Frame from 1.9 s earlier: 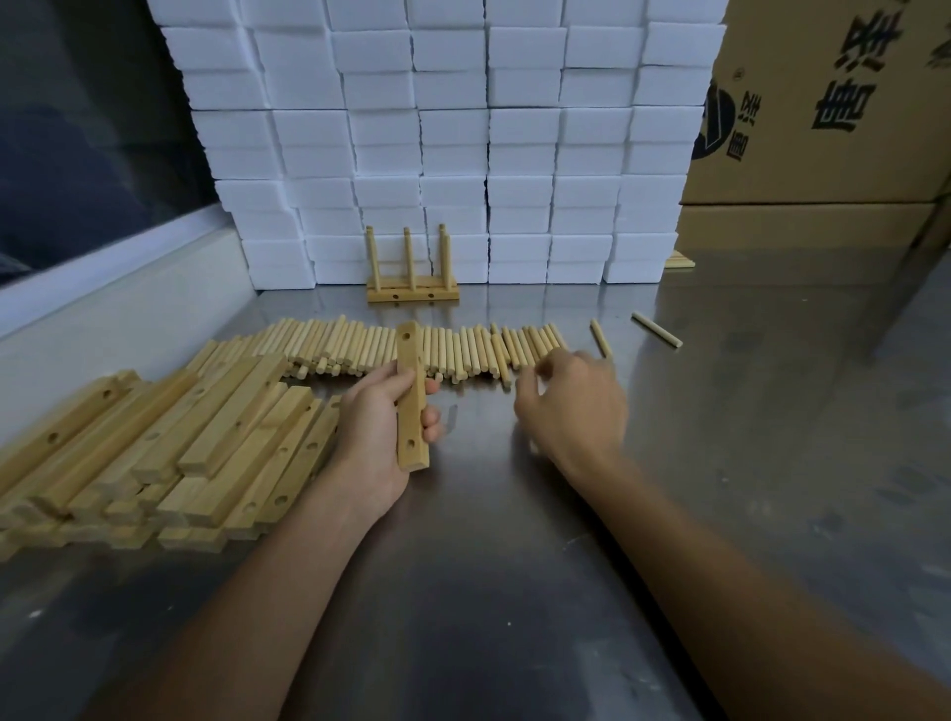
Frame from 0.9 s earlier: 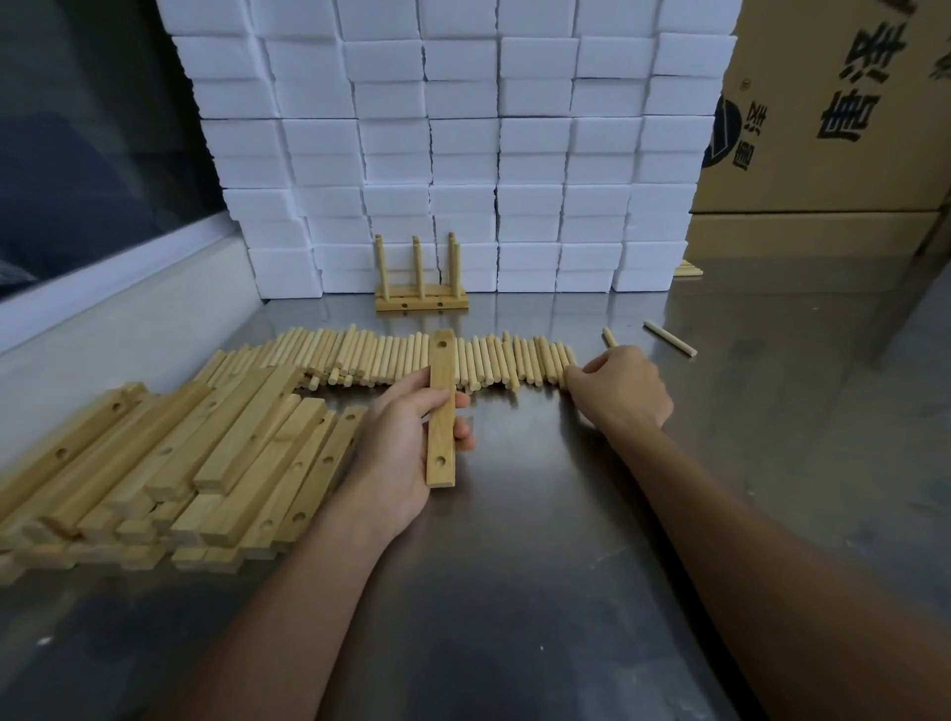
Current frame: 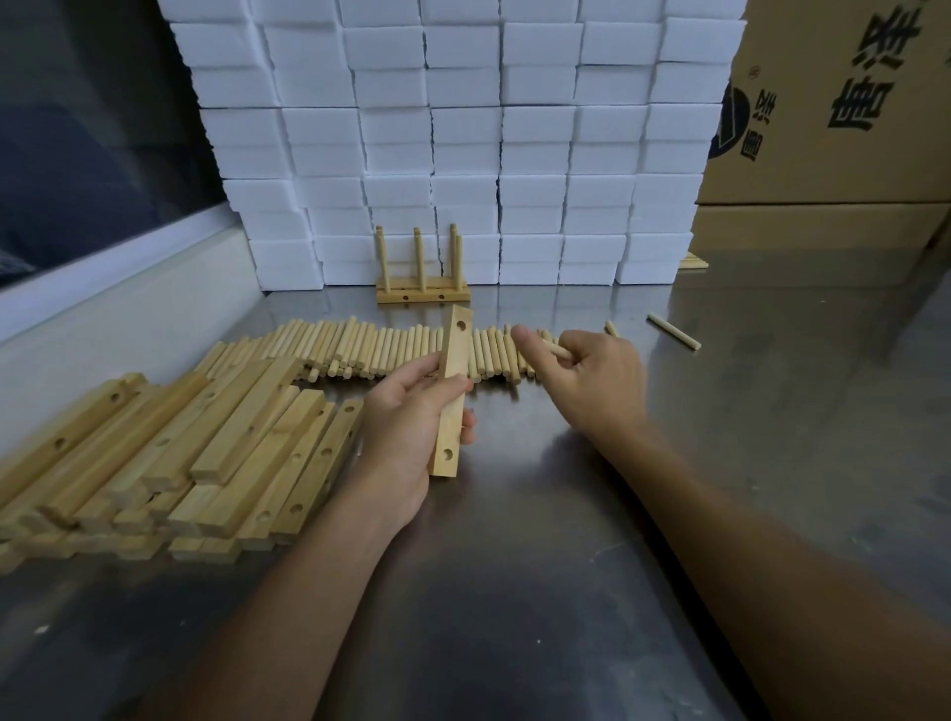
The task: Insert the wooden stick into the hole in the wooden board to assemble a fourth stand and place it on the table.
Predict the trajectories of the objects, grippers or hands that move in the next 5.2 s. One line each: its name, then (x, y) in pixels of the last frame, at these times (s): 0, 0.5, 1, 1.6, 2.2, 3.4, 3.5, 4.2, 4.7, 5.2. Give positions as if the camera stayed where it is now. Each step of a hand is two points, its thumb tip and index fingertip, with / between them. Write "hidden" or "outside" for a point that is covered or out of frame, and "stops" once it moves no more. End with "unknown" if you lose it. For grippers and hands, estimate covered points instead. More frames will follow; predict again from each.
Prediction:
wooden board with three holes: (452, 392) (458, 392) (449, 389) (450, 378) (451, 384) (449, 385) (447, 384) (442, 380) (407, 361) (430, 374)
round wooden stick: (550, 346) (516, 331) (515, 335) (511, 344) (511, 354) (518, 363) (514, 360) (514, 357) (450, 293) (441, 285)
left hand: (464, 378)/(452, 352) (472, 378)/(460, 348) (459, 373)/(441, 345) (461, 379)/(454, 334) (466, 377)/(463, 373) (460, 386)/(461, 357) (459, 384)/(457, 353) (449, 376)/(440, 383) (408, 363)/(417, 375) (432, 380)/(452, 374)
right hand: (517, 328)/(575, 381) (513, 324)/(525, 354) (513, 339)/(509, 324) (493, 336)/(503, 345) (507, 347)/(509, 357) (500, 348)/(495, 365) (497, 345)/(494, 362) (505, 342)/(515, 374) (554, 335)/(546, 350) (572, 345)/(576, 383)

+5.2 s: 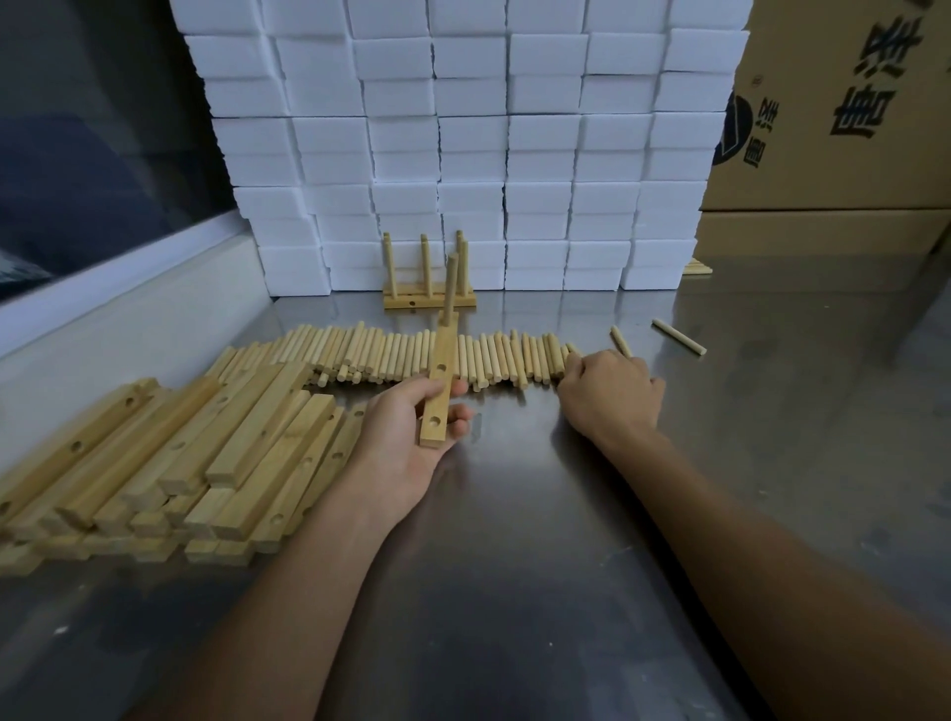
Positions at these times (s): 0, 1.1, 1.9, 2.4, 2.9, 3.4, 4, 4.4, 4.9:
wooden board with three holes: (440, 379) (443, 382) (449, 370) (445, 362) (451, 363) (451, 366) (460, 383) (436, 384) (435, 385)
round wooden stick: (450, 291) (459, 292) (480, 286) (502, 305) (517, 320) (515, 320) (489, 294) (449, 289) (445, 289)
round wooden stick: (576, 358) (583, 353) (482, 371) (494, 364) (502, 373) (502, 379) (481, 353) (444, 340) (441, 338)
left hand: (441, 385)/(461, 380) (446, 384)/(465, 379) (454, 379)/(467, 362) (455, 381)/(443, 358) (456, 386)/(441, 353) (455, 385)/(443, 356) (455, 382)/(475, 376) (441, 383)/(457, 379) (441, 384)/(454, 376)
right hand: (579, 351)/(583, 388) (555, 328)/(562, 353) (475, 369)/(471, 361) (480, 358)/(480, 367) (477, 359)/(486, 380) (470, 364)/(475, 383) (460, 347)/(464, 356) (558, 336)/(547, 339) (601, 341)/(602, 348)

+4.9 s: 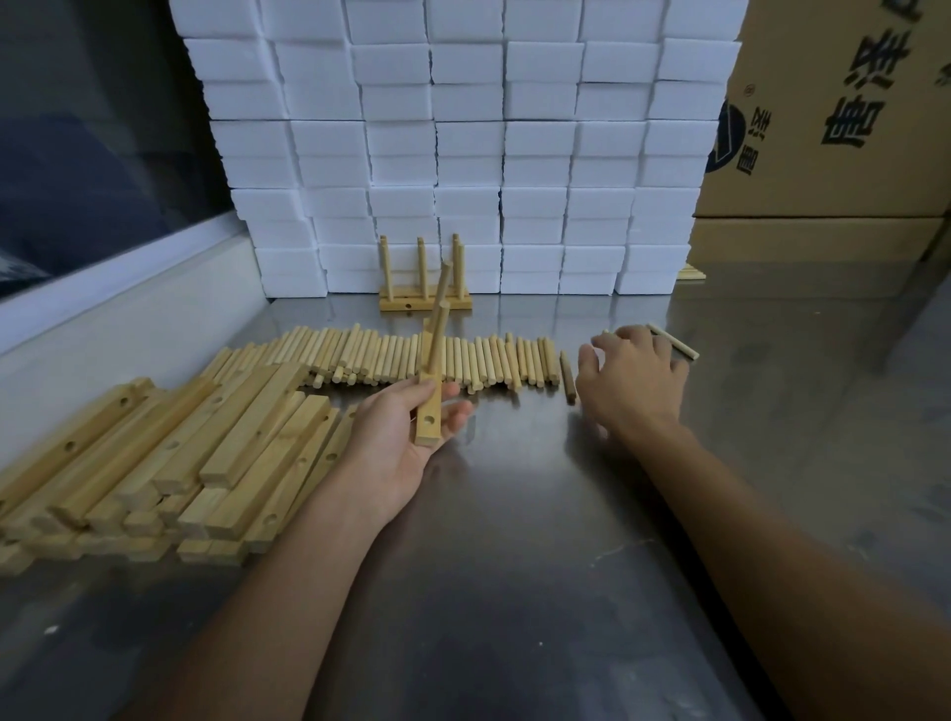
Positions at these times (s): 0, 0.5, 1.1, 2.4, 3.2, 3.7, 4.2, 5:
wooden board with three holes: (429, 387) (430, 385) (430, 386) (427, 386) (441, 388) (460, 396) stops
round wooden stick: (440, 291) (445, 292) (445, 293) (434, 285) (439, 292) (468, 301) (477, 302) (479, 306)
round wooden stick: (435, 340) (439, 339) (438, 340) (429, 336) (444, 338) (465, 348) (474, 349) (475, 350)
round wooden stick: (610, 366) (608, 373) (594, 354) (541, 400) (550, 379) (511, 396) (486, 396) (477, 395)
left hand: (435, 386)/(448, 378) (436, 385)/(451, 378) (435, 385)/(449, 378) (432, 380)/(451, 374) (451, 385)/(463, 376) (465, 395)/(486, 388) (473, 396)/(503, 379) (477, 397)/(507, 388)
right hand: (594, 345)/(595, 351) (617, 378)/(626, 379) (566, 320)/(600, 391) (494, 388)/(536, 412) (518, 378)/(520, 369) (499, 389)/(487, 401) (475, 393)/(468, 400) (471, 398)/(468, 406)

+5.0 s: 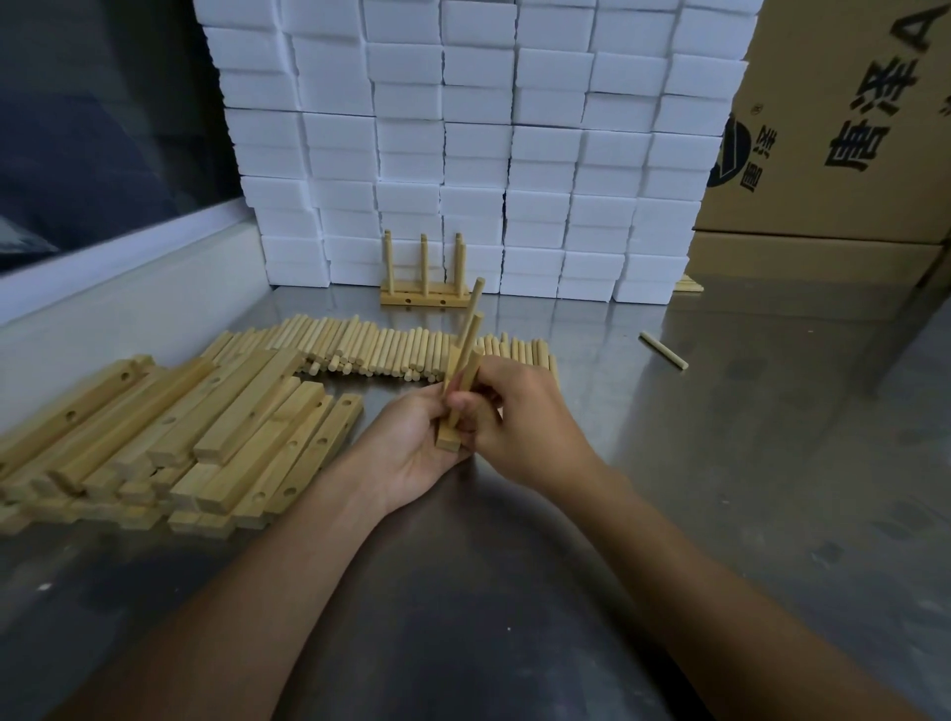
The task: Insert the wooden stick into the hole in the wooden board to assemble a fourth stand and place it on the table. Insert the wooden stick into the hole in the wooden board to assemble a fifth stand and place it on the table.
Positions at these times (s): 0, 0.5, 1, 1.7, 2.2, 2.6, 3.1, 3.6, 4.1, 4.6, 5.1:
wooden board with three holes: (450, 395) (451, 398) (437, 394) (429, 394) (435, 395) (416, 388) (390, 377) (445, 301) (418, 304) (415, 302) (428, 302)
round wooden stick: (473, 305) (477, 306) (436, 310) (431, 314) (436, 313) (399, 306) (350, 307) (410, 256) (388, 269) (385, 265) (392, 264)
round wooden stick: (467, 346) (470, 343) (451, 345) (444, 358) (448, 360) (428, 338) (396, 326) (451, 263) (424, 271) (420, 269) (428, 268)
round wooden stick: (464, 389) (459, 386) (471, 380) (464, 378) (466, 383) (461, 363) (446, 346) (493, 267) (460, 273) (455, 272) (464, 270)
left hand: (466, 393)/(495, 385) (458, 397)/(490, 390) (461, 393)/(497, 382) (466, 408)/(489, 397) (460, 401)/(489, 399) (450, 387)/(482, 375) (419, 353)/(457, 370) (378, 344)/(413, 365) (393, 343)/(427, 358) (392, 339)/(429, 357) (400, 338)/(434, 354)
right hand: (460, 392)/(456, 400) (452, 390)/(449, 397) (463, 367)/(454, 362) (449, 320)/(471, 369) (455, 326)/(484, 364) (441, 339)/(455, 346) (428, 394)/(438, 401) (486, 306)/(485, 313) (469, 309)/(472, 305) (463, 298)/(471, 299) (543, 376)/(537, 384)

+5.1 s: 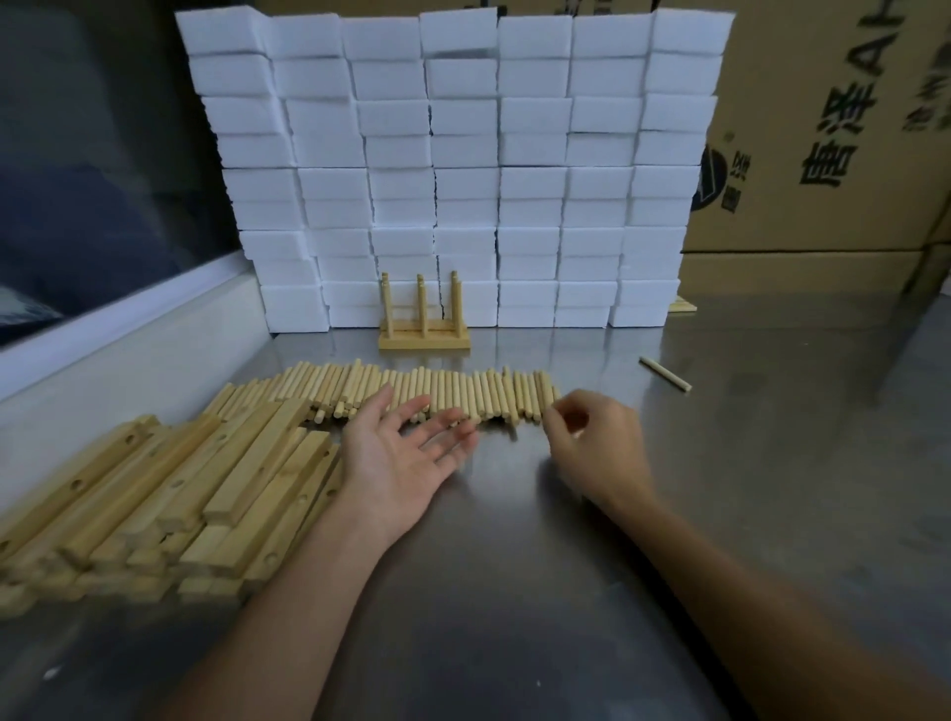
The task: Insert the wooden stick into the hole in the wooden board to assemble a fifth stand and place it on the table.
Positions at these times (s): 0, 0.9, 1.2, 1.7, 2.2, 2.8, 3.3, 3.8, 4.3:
wooden board with three holes: (324, 502) (385, 454) (406, 437) (425, 445) (429, 446) (431, 446) (431, 442) (469, 439) (467, 432)
round wooden stick: hidden hidden hidden hidden hidden (598, 410) (600, 396) (536, 398) (537, 409)
left hand: (406, 381)/(440, 394) (397, 458)/(404, 424) (429, 402)/(423, 369) (424, 396)/(424, 377) (431, 424)/(444, 404) (435, 420)/(449, 402) (437, 415)/(450, 398) (486, 424)/(489, 384) (488, 426)/(488, 386)
right hand: (550, 409)/(544, 417) (561, 406)/(555, 414) (544, 414)/(547, 392) (522, 416)/(546, 384) (549, 403)/(556, 431) (589, 423)/(601, 414) (590, 383)/(588, 390) (527, 400)/(516, 373) (523, 405)/(518, 387)

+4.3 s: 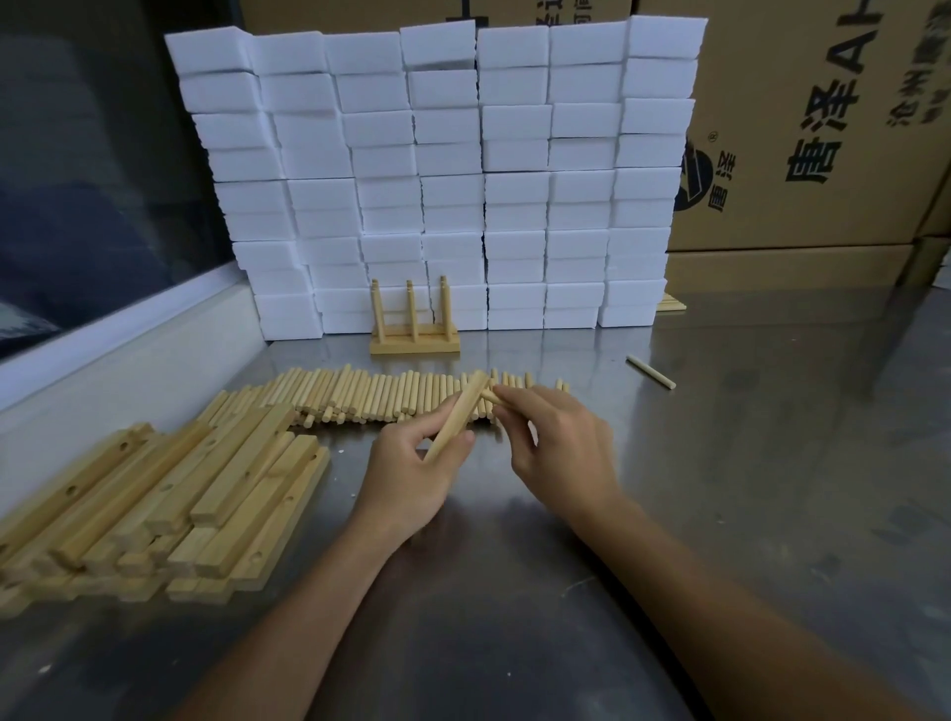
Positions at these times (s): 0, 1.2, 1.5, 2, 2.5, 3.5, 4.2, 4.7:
wooden board with three holes: (447, 434) (447, 437) (438, 435) (418, 440) (421, 435) (422, 436) (425, 430) (441, 432)
round wooden stick: (516, 410) (523, 419) (511, 410) (432, 352) (406, 354) (415, 353) (427, 344) (439, 341)
round wooden stick: (559, 402) (559, 402) (559, 402) (559, 402) (566, 420) (577, 406) (577, 373) (575, 408)
left hand: (468, 428)/(467, 389) (465, 436)/(468, 392) (460, 428)/(485, 397) (420, 421)/(437, 423) (422, 417)/(443, 416) (423, 417)/(443, 414) (432, 425)/(446, 419) (450, 424)/(463, 409)
right hand: (501, 406)/(496, 389) (509, 399)/(499, 433) (488, 393)/(483, 416) (540, 415)/(550, 400) (559, 420)/(556, 419) (539, 375)/(582, 429) (561, 379)/(557, 394) (545, 387)/(551, 403)

